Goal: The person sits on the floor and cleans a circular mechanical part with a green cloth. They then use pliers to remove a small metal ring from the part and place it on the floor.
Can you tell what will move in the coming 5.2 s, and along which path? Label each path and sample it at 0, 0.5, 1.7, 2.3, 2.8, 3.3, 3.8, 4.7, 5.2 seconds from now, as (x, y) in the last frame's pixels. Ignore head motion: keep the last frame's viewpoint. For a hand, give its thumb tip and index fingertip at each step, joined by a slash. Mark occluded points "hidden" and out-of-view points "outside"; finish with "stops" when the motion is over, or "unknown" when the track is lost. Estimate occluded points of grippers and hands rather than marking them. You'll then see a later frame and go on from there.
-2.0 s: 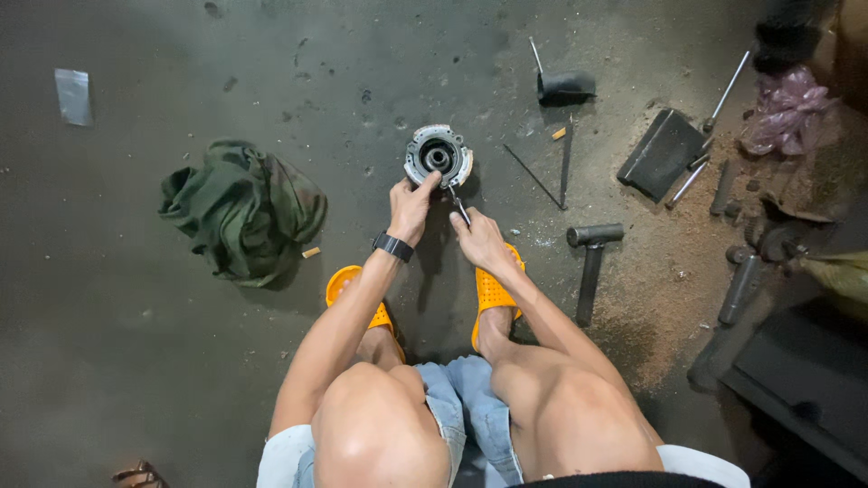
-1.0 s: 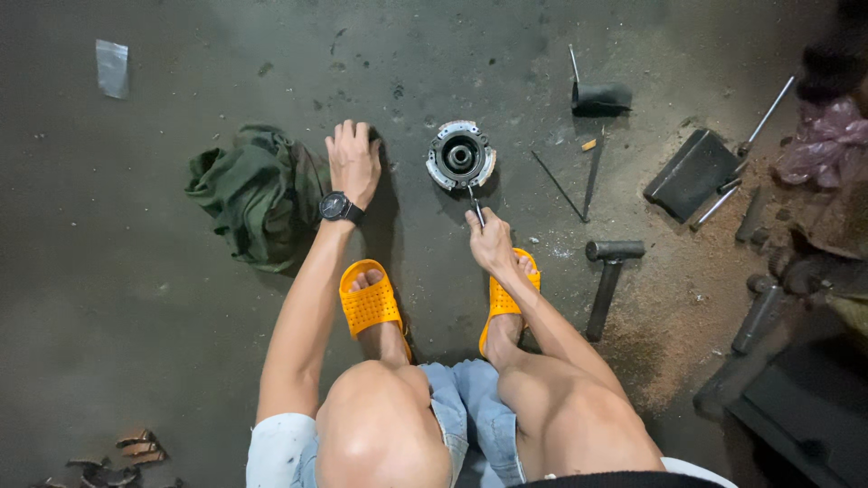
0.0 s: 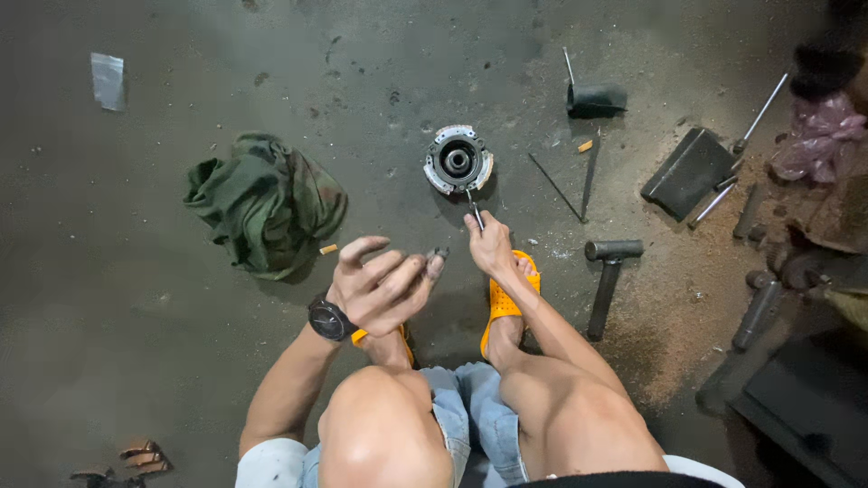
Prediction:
metal pliers: (476, 213) (476, 212) (473, 214) (473, 214) (469, 221) (487, 227) (466, 219) (449, 166) (453, 167)
small metal retaining clip: (441, 252) (435, 226) hidden hidden hidden hidden hidden hidden hidden
left hand: (434, 266)/(435, 279) (431, 225)/(428, 236) (461, 177)/(453, 173) (454, 195)/(455, 182) (450, 184)/(451, 183) (370, 94)/(369, 85) (386, 103)/(379, 98) (429, 149)/(426, 141) (428, 149)/(427, 141)
right hand: (472, 214)/(474, 231) (469, 214)/(475, 229) (471, 215)/(472, 226) (469, 213)/(470, 227) (469, 227)/(475, 243) (487, 234)/(484, 239) (470, 219)/(469, 230) (449, 171)/(453, 186) (456, 174)/(449, 195)

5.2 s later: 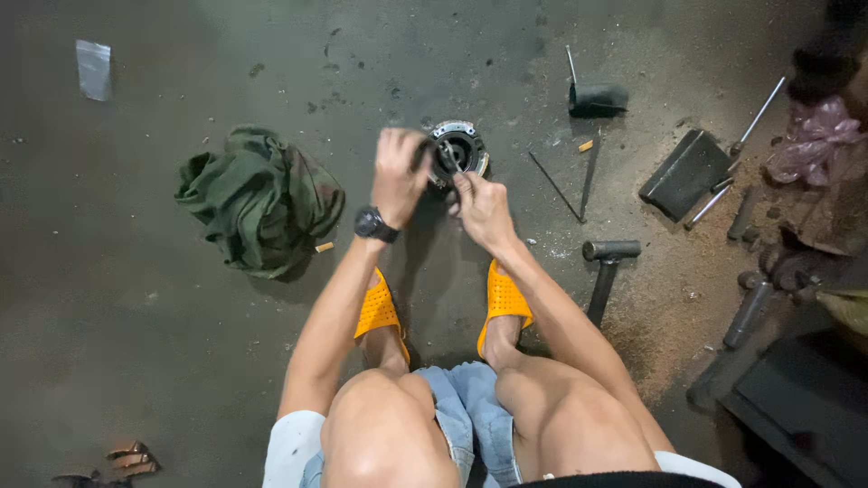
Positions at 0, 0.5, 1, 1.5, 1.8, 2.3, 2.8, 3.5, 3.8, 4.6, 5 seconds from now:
metal pliers: (454, 168) (542, 179) (496, 207) (467, 213) (467, 208) (468, 198) stops
left hand: (429, 149)/(428, 142) (470, 194)/(479, 122) (453, 178)/(424, 179) (438, 155)/(425, 161) (453, 162)/(443, 168) (456, 158)/(446, 166) (366, 144)/(361, 140) (412, 146)/(405, 143) (455, 162)/(450, 164) (457, 170)/(454, 170) (457, 169)/(452, 167)
right hand: (458, 175)/(450, 196) (532, 184)/(511, 194) (491, 209)/(482, 221) (467, 221)/(470, 241) (464, 213)/(467, 233) (459, 210)/(466, 216) (468, 206)/(470, 217) stops

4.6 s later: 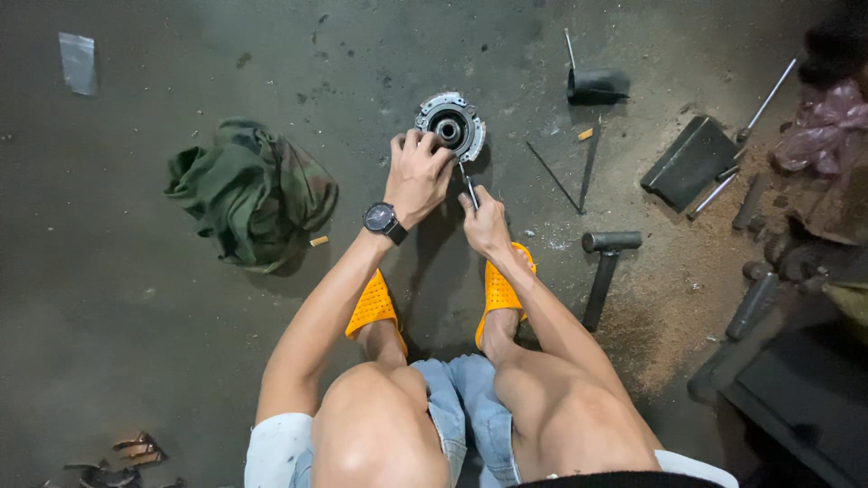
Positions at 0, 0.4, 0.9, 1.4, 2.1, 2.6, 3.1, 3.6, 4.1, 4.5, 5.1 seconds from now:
metal pliers: (469, 188) (470, 188) (469, 189) (468, 203) (462, 196) (452, 168) (444, 176) (443, 177) (552, 196) (516, 184) (472, 192)
left hand: (452, 161)/(449, 161) (452, 159)/(448, 157) (449, 166)/(451, 150) (445, 171)/(447, 154) (382, 83)/(383, 77) (411, 144)/(409, 130) (417, 158)/(416, 140) (425, 162)/(425, 154) (456, 140)/(415, 95) (424, 156)/(463, 112) (443, 137)/(429, 144)
right hand: (464, 194)/(468, 204) (464, 194)/(469, 204) (463, 195)/(468, 204) (465, 215)/(471, 222) (462, 205)/(453, 205) (448, 176)/(452, 207) (447, 179)/(453, 201) (450, 183)/(451, 208) (528, 190)/(521, 194) (508, 193)/(487, 202) (472, 203)/(471, 222)

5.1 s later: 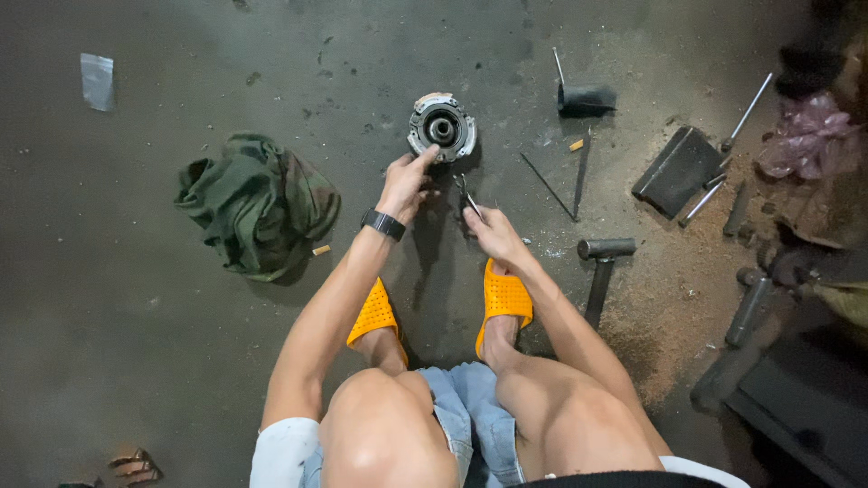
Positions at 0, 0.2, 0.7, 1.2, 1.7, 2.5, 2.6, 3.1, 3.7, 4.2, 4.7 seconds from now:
left hand: (439, 147)/(426, 155) (436, 150)/(434, 156) (430, 155)/(430, 160) (383, 158)/(379, 163) (370, 136)/(361, 129) (427, 231)/(427, 246) (428, 226)/(426, 242) (417, 214)/(419, 213) (441, 155)/(436, 158) (443, 177)/(439, 160) (443, 175)/(443, 164)
right hand: (468, 211)/(467, 230) (468, 198)/(468, 220) (463, 195)/(471, 206) (461, 202)/(463, 214) (461, 202)/(465, 211) (462, 204)/(467, 214) (462, 203)/(466, 213) (461, 203)/(464, 213) (459, 202)/(463, 210) (459, 201)/(463, 213) (467, 208)/(470, 218)

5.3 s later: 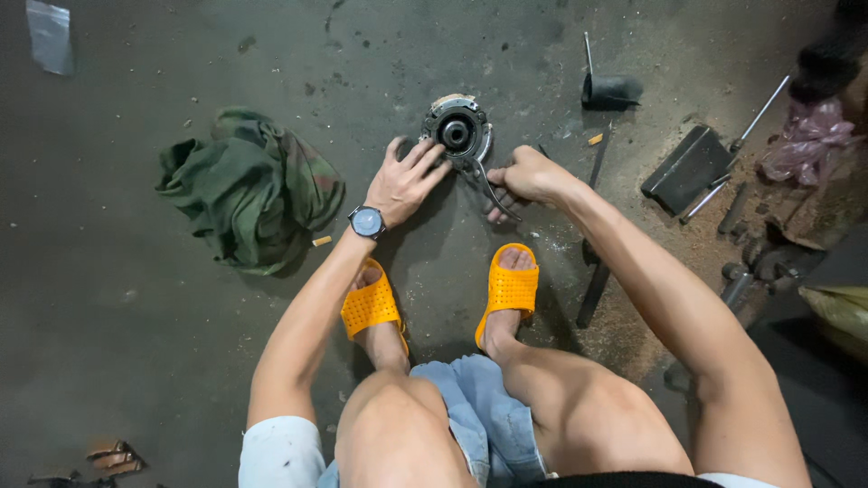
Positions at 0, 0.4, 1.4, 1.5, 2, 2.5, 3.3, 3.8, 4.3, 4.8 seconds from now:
metal pliers: (488, 188) (489, 183) (485, 180) (486, 180) (493, 162) (552, 195) (497, 190) (493, 178) stops
left hand: (440, 174)/(449, 163) (437, 170)/(451, 163) (436, 167)/(452, 161) (435, 169)/(451, 164) (443, 167)/(448, 162) (490, 143)/(461, 83) (449, 171)/(457, 163) stops
right hand: (484, 176)/(491, 195) (478, 172)/(485, 196) (481, 165)/(499, 189) (481, 166)/(496, 195) (493, 168)/(491, 168) (538, 194)/(536, 187) (488, 168)/(502, 180) (479, 157)/(494, 166) (483, 168)/(496, 173) (483, 171)/(492, 169)

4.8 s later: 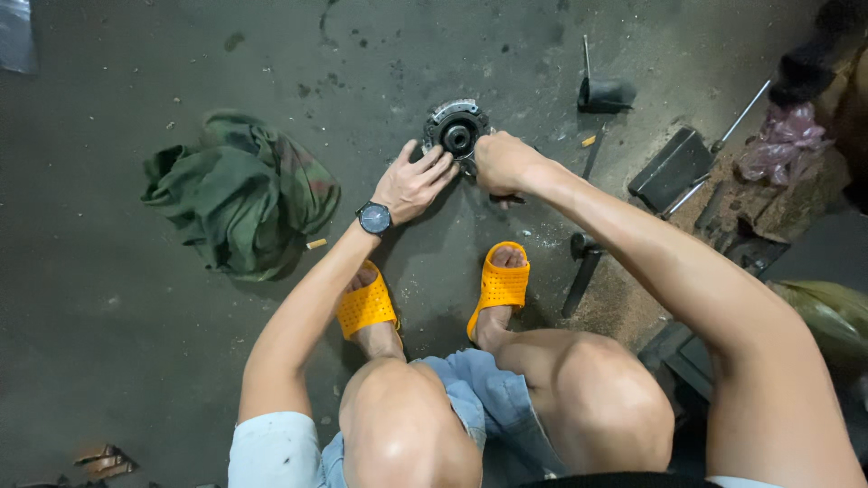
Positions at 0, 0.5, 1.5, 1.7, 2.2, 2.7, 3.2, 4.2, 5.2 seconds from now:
metal pliers: (486, 186) (484, 183) (561, 197) (533, 190) (498, 201) (496, 186) (495, 188) (491, 189) (480, 175)
left hand: (443, 180)/(456, 169) (445, 178)/(456, 167) (496, 163)/(440, 95) (466, 179)/(503, 123) (457, 178)/(460, 165) (453, 173)/(462, 165) (451, 172)/(462, 164) (451, 171)/(461, 164) (451, 168)/(445, 149)
right hand: (482, 175)/(490, 172) (482, 174)/(496, 165) (550, 197)/(545, 183) (527, 201)/(529, 218) (493, 185)/(492, 202) (477, 174)/(496, 176) (487, 161)/(499, 169) (482, 169)/(496, 169) (489, 178)/(488, 184)

